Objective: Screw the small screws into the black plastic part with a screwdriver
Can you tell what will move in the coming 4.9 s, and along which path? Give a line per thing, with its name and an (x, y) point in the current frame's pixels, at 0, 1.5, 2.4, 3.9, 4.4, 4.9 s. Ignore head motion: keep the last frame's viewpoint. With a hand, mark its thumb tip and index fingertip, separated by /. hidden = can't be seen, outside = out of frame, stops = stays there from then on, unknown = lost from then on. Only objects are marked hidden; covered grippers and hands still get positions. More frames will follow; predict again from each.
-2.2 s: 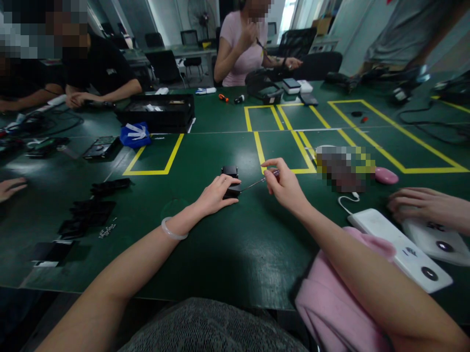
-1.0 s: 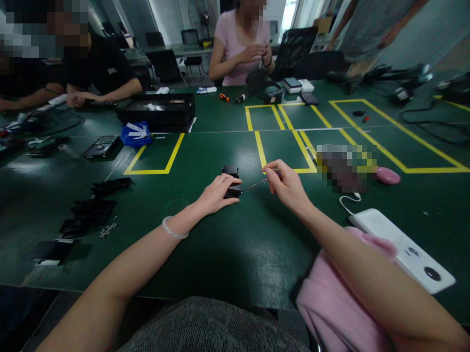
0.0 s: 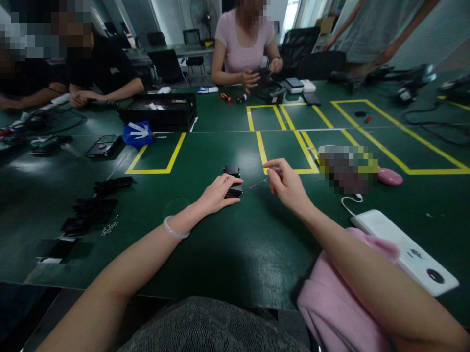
right hand: (267, 169)/(264, 170) (257, 161)/(258, 170) (260, 166)/(262, 173) stops

